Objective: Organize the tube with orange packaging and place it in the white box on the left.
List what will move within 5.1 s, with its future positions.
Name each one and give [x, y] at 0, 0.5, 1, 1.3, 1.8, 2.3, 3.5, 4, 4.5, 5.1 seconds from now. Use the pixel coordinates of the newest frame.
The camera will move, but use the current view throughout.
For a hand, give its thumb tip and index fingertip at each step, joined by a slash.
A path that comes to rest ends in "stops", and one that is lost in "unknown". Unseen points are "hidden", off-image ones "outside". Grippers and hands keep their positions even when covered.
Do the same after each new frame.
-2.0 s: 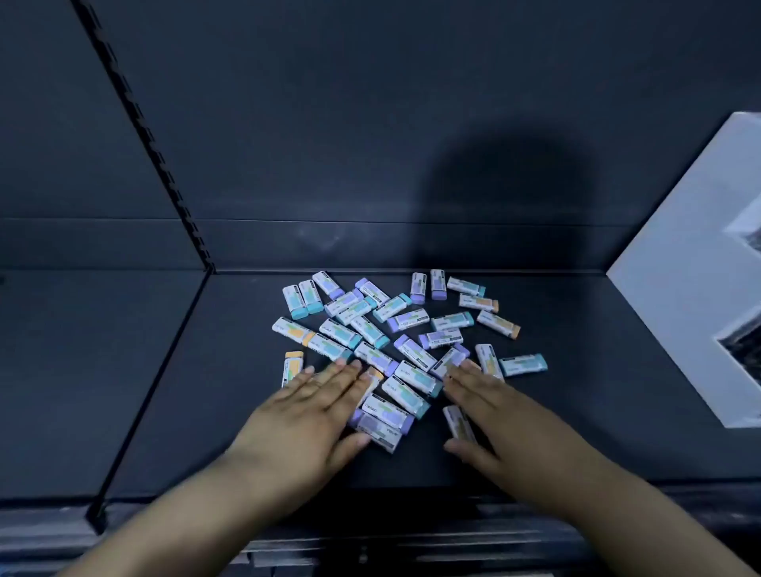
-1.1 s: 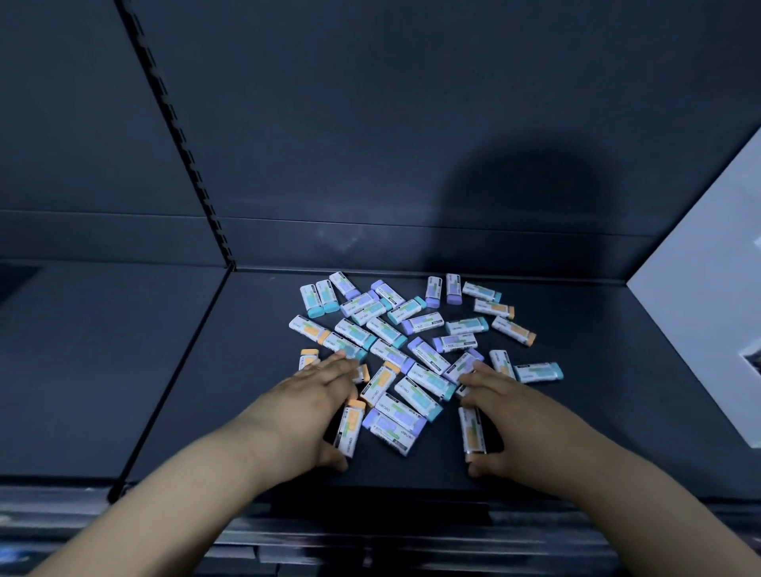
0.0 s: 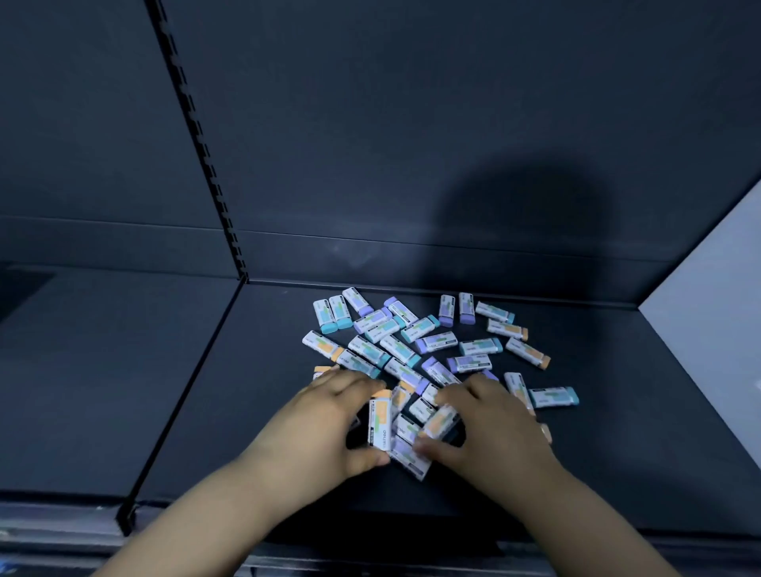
orange-ended white eraser: [379, 422] [391, 429] [383, 432] [408, 427] [404, 433] [406, 426] [14, 385] outside outside hidden
orange-ended white eraser: [440, 422] [437, 424] [436, 424] [436, 424] [438, 425] [431, 420] outside outside outside outside
left hand: [399, 449]/[398, 362] [404, 450]/[409, 370] [400, 450]/[413, 373] [418, 452]/[425, 387] [413, 454]/[430, 373] [432, 452]/[423, 376] outside/[18, 370] outside outside outside
right hand: [409, 435]/[427, 386] [435, 404]/[436, 389] [425, 455]/[424, 373] [423, 447]/[422, 404] [425, 450]/[420, 386] [417, 445]/[412, 390] outside/[3, 340] outside outside outside

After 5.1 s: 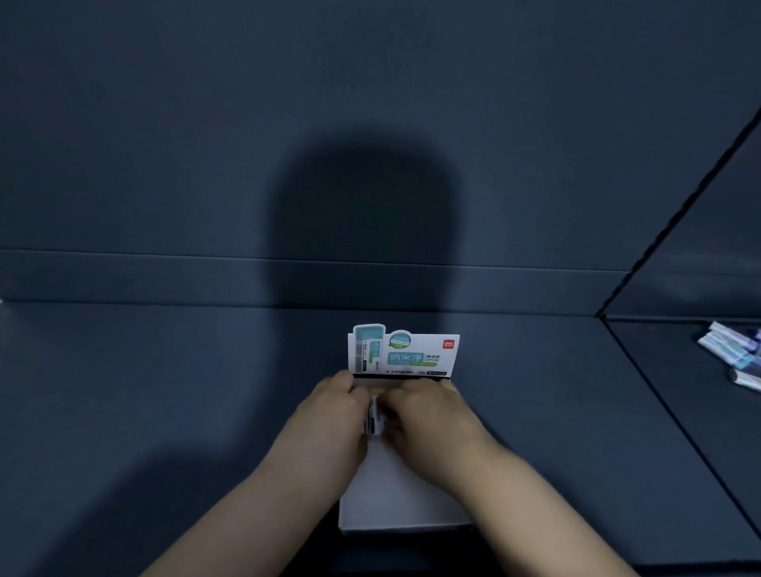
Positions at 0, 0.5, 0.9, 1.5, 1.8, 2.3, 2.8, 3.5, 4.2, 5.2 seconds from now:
orange-ended white eraser: [375, 416] [376, 416] [382, 414] [392, 411] stops
left hand: [370, 412]/[377, 389] [367, 413]/[380, 387] [397, 413]/[391, 380] [690, 421]/[661, 370] [746, 495]/[710, 438] outside outside outside outside outside
right hand: [387, 413]/[377, 399] [383, 416]/[369, 392] [415, 400]/[407, 362] [717, 449]/[688, 401] outside outside outside outside outside outside

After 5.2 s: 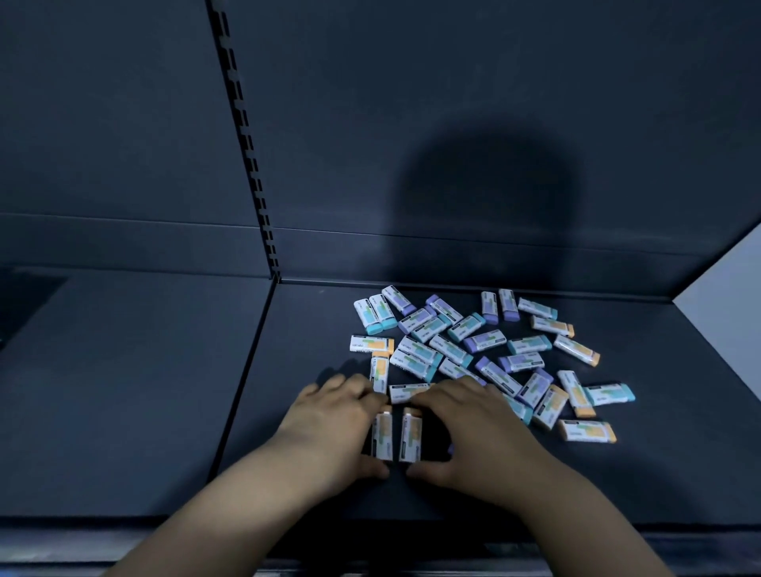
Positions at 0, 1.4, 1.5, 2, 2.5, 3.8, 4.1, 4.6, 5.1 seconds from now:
orange-ended white eraser: [383, 434] [91, 411] [85, 417] [32, 415] outside outside outside outside outside
orange-ended white eraser: [410, 435] [100, 419] [93, 419] [16, 410] outside outside stops
left hand: [399, 458]/[399, 379] [61, 472]/[80, 383] [53, 476]/[72, 388] outside/[11, 384] outside outside outside outside outside/[5, 345]
right hand: [400, 468]/[398, 391] [70, 450]/[104, 389] [64, 449]/[98, 385] outside/[11, 371] outside outside outside outside outside/[12, 313]

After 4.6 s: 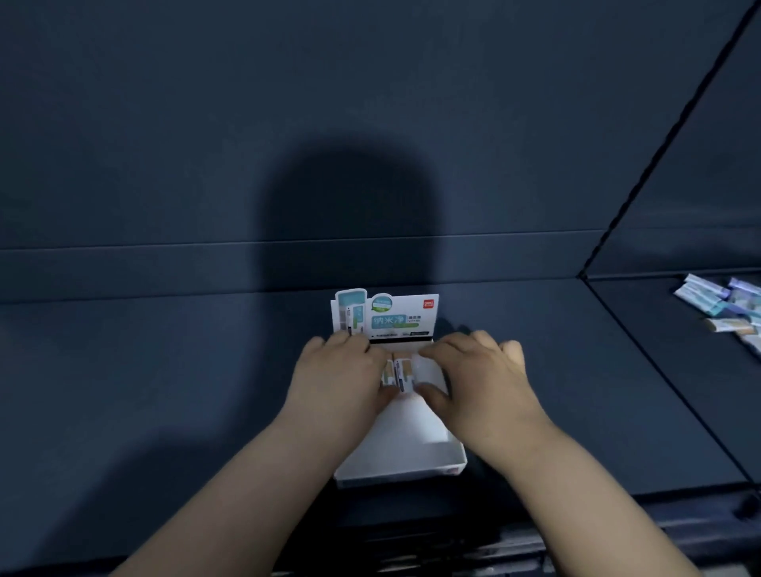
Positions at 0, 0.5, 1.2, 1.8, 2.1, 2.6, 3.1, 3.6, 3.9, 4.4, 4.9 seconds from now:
orange-ended white eraser: outside outside outside outside outside outside outside [747, 376] [746, 377] [749, 376] [756, 374]
orange-ended white eraser: outside outside outside outside outside outside outside outside [757, 350] outside outside
left hand: [410, 372]/[393, 341] [575, 385]/[549, 350] [719, 399]/[686, 371] outside/[736, 357] outside outside outside outside/[727, 328] outside/[732, 330] outside/[741, 337] outside/[745, 332]
right hand: [414, 378]/[412, 351] [585, 369]/[569, 319] [742, 421]/[715, 372] outside outside outside outside outside/[745, 318] outside/[741, 325] outside outside

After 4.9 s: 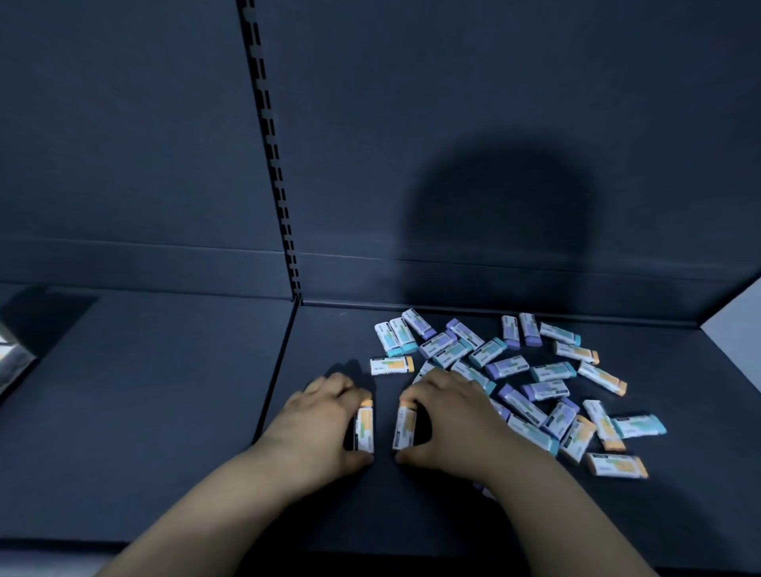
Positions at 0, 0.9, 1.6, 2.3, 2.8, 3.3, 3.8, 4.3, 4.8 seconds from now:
orange-ended white eraser: [364, 427] [64, 443] outside outside outside hidden hidden hidden outside
orange-ended white eraser: [404, 426] [121, 440] outside outside outside outside outside outside hidden
left hand: [382, 447]/[381, 378] [54, 495]/[87, 406] outside outside outside outside outside outside outside
right hand: [390, 452]/[395, 398] [75, 475]/[104, 389] outside outside outside outside outside outside [6, 410]/[50, 364]

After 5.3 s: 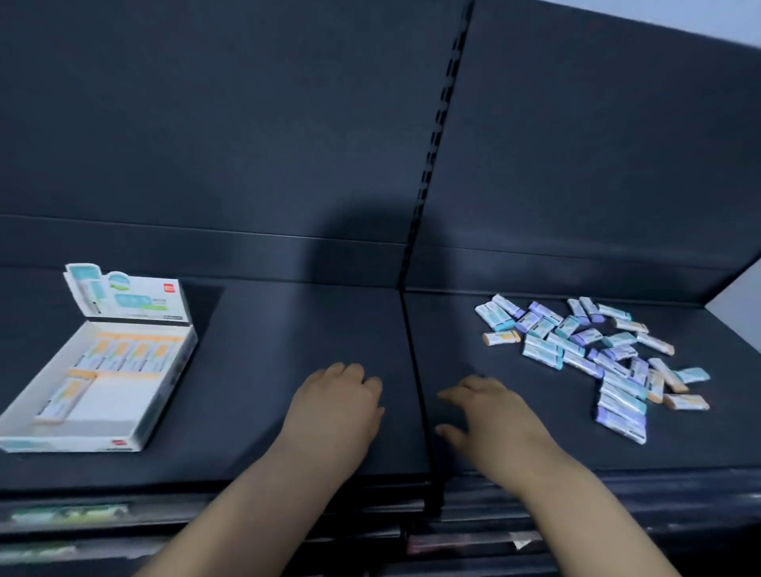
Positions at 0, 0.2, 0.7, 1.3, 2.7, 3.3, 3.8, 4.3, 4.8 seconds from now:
orange-ended white eraser: [686, 402] [686, 402] [686, 402] hidden [631, 389] [623, 404] [628, 406] [641, 407] [646, 405]
orange-ended white eraser: [654, 385] [654, 385] [654, 385] hidden [670, 385] [686, 397] [680, 411] stops
left hand: [388, 389]/[382, 365] [403, 382]/[397, 358] [441, 369]/[439, 348] [575, 436]/[566, 400] [623, 378]/[614, 385] [619, 423]/[614, 359] [641, 425]/[625, 368] [657, 426]/[632, 367] [664, 425]/[633, 367]
right hand: [430, 417]/[428, 381] [437, 410]/[435, 373] [483, 391]/[481, 364] [639, 372]/[624, 350] [664, 387]/[646, 355] [677, 414]/[674, 381] [675, 428]/[648, 375] [686, 426]/[657, 400] [673, 430]/[658, 398]

